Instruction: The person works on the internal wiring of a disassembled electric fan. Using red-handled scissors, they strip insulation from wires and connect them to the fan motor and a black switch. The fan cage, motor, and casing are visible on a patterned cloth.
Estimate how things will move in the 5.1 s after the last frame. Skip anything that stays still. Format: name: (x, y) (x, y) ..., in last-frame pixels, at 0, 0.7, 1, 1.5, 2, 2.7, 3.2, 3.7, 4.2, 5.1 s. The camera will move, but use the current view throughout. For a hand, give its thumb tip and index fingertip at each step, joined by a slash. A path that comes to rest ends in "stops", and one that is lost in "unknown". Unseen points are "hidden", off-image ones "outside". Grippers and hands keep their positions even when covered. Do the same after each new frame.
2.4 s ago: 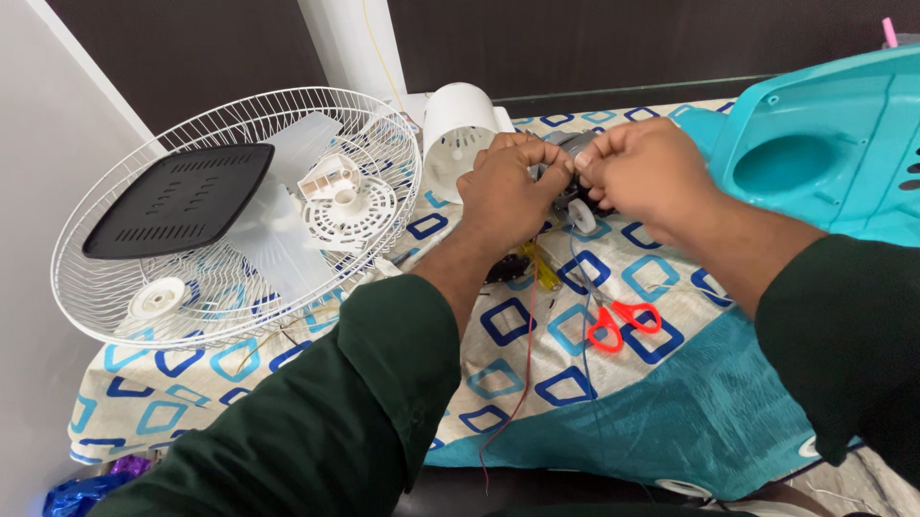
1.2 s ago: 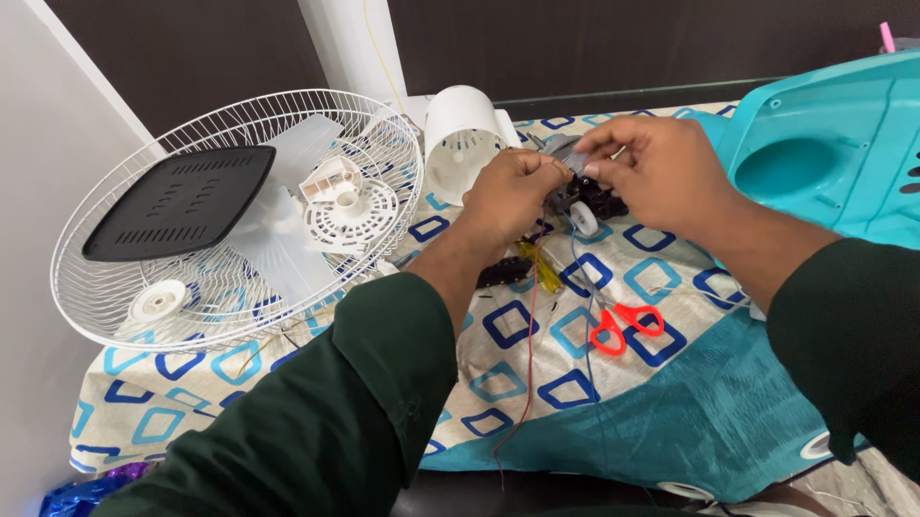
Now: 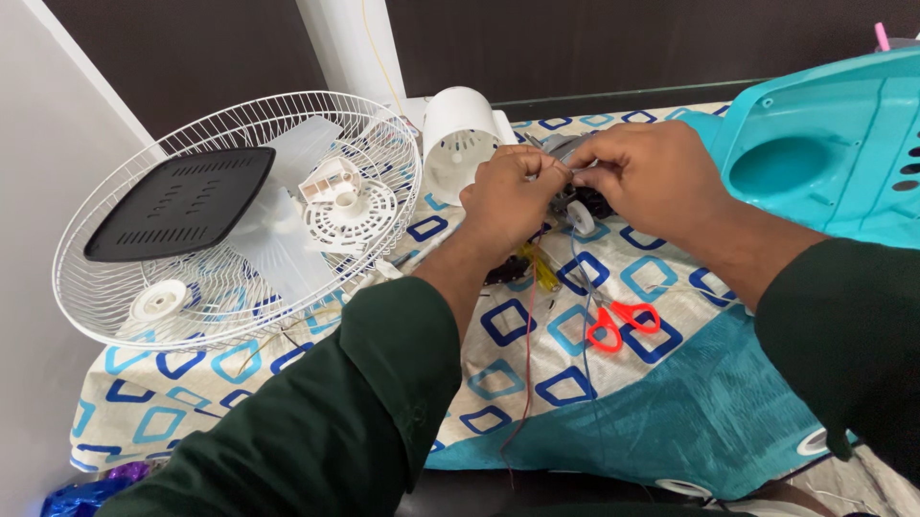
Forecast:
red wire: (528, 366) (528, 366) (528, 366) (528, 366) (528, 366) (528, 366) (527, 401) (572, 403) (740, 295) (711, 367)
blue wire: (585, 337) (585, 338) (585, 339) (585, 340) (585, 342) (584, 359) stops
left hand: (569, 165)/(563, 182) (562, 181)/(560, 179) (562, 172)/(558, 179) (565, 185)/(564, 185) (563, 186)/(562, 188) (516, 208)/(511, 161) (535, 336)/(522, 289) (596, 324)/(576, 286) (576, 204)/(579, 227) (575, 202)/(571, 197)
right hand: (578, 177)/(570, 161) (579, 169)/(579, 185) (587, 166)/(582, 159) (575, 177)/(574, 190) (574, 182)/(581, 178) (591, 206)/(599, 229) (571, 303)/(589, 294) (595, 231)/(569, 269) (639, 214)/(660, 235) (602, 211)/(596, 184)

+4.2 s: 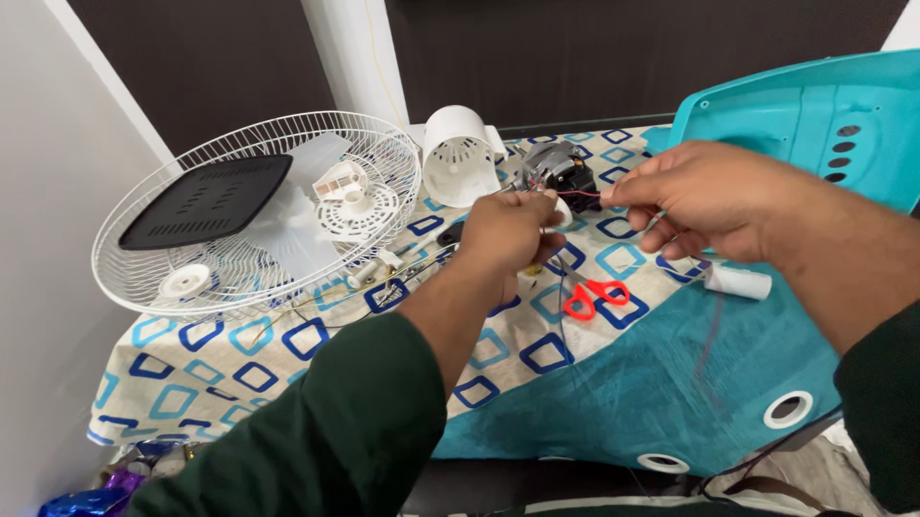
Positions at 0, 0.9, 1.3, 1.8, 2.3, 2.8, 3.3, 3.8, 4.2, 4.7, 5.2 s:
red wire: (690, 258) (673, 326) (668, 324) (664, 330) (664, 327) stops
left hand: (555, 191)/(558, 213) (556, 194)/(552, 190) (560, 194)/(557, 193) (555, 195)/(556, 193) (557, 189)/(562, 181) (559, 190)/(558, 190) (560, 191)/(564, 185) (563, 194)/(563, 193) (562, 195)/(561, 194) (571, 202)/(567, 195) (563, 197)/(561, 194)
right hand: (606, 196)/(624, 213) (577, 197)/(572, 176) (566, 197)/(566, 188) (567, 197)/(564, 197) (570, 187)/(560, 200) (566, 208)/(566, 201) (575, 185)/(567, 197) (572, 200)/(568, 198) (572, 203)/(570, 201) stops

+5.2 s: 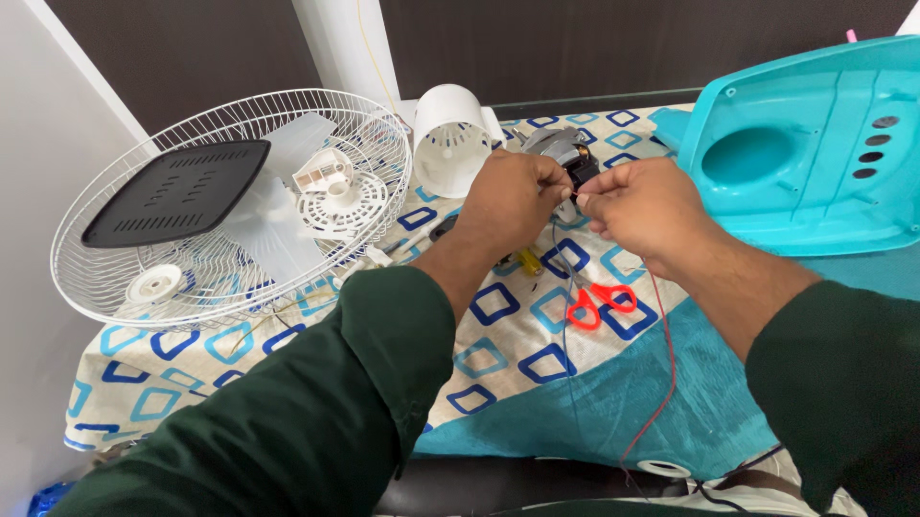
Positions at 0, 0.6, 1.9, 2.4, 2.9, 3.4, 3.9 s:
red wire: (668, 333) (670, 349) (642, 297) stops
yellow wire: hidden hidden (421, 269) (425, 261) (405, 237) (437, 247) (436, 257)
left hand: (567, 193)/(565, 190) (493, 248)/(488, 237) (393, 280)/(394, 274) (393, 267)/(388, 266) (377, 239)/(375, 245) (415, 259)/(410, 260) (428, 294)/(416, 287)
right hand: (581, 203)/(580, 201) (577, 215)/(583, 203) (480, 298)/(483, 296) (479, 294)/(483, 293) (478, 292)/(482, 292) (453, 234)/(435, 245) (443, 227)/(434, 240)

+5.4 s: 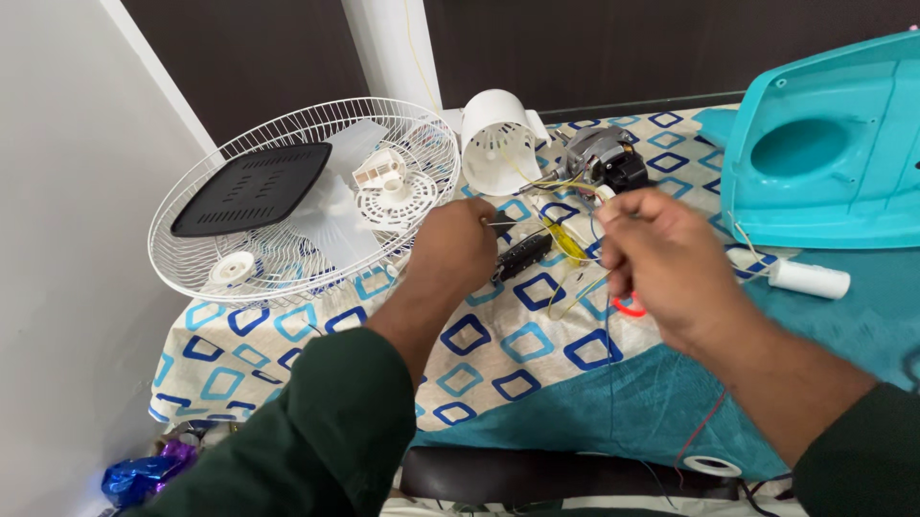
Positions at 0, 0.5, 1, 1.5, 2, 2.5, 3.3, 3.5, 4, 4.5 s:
yellow wire: (572, 187) (535, 283) (521, 299) (550, 289) (667, 217) (686, 220) (674, 257) (672, 261) (552, 324) (593, 288)
left hand: (487, 221)/(492, 216) (508, 221)/(507, 215) (501, 239)/(504, 235) (550, 276)/(555, 264) (509, 301)/(521, 288) (489, 228)/(510, 219) (514, 229)/(528, 238) (511, 230)/(523, 240) (489, 240)/(441, 195) (595, 300)/(597, 300)
right hand: (607, 220)/(602, 223) (538, 331)/(536, 357) (548, 344)/(551, 350) (610, 185)/(599, 186) (871, 121)/(860, 131) (816, 142)/(813, 148) (777, 146)/(785, 151) (767, 149)/(766, 159) (631, 247)/(628, 254) (621, 281)/(608, 290)

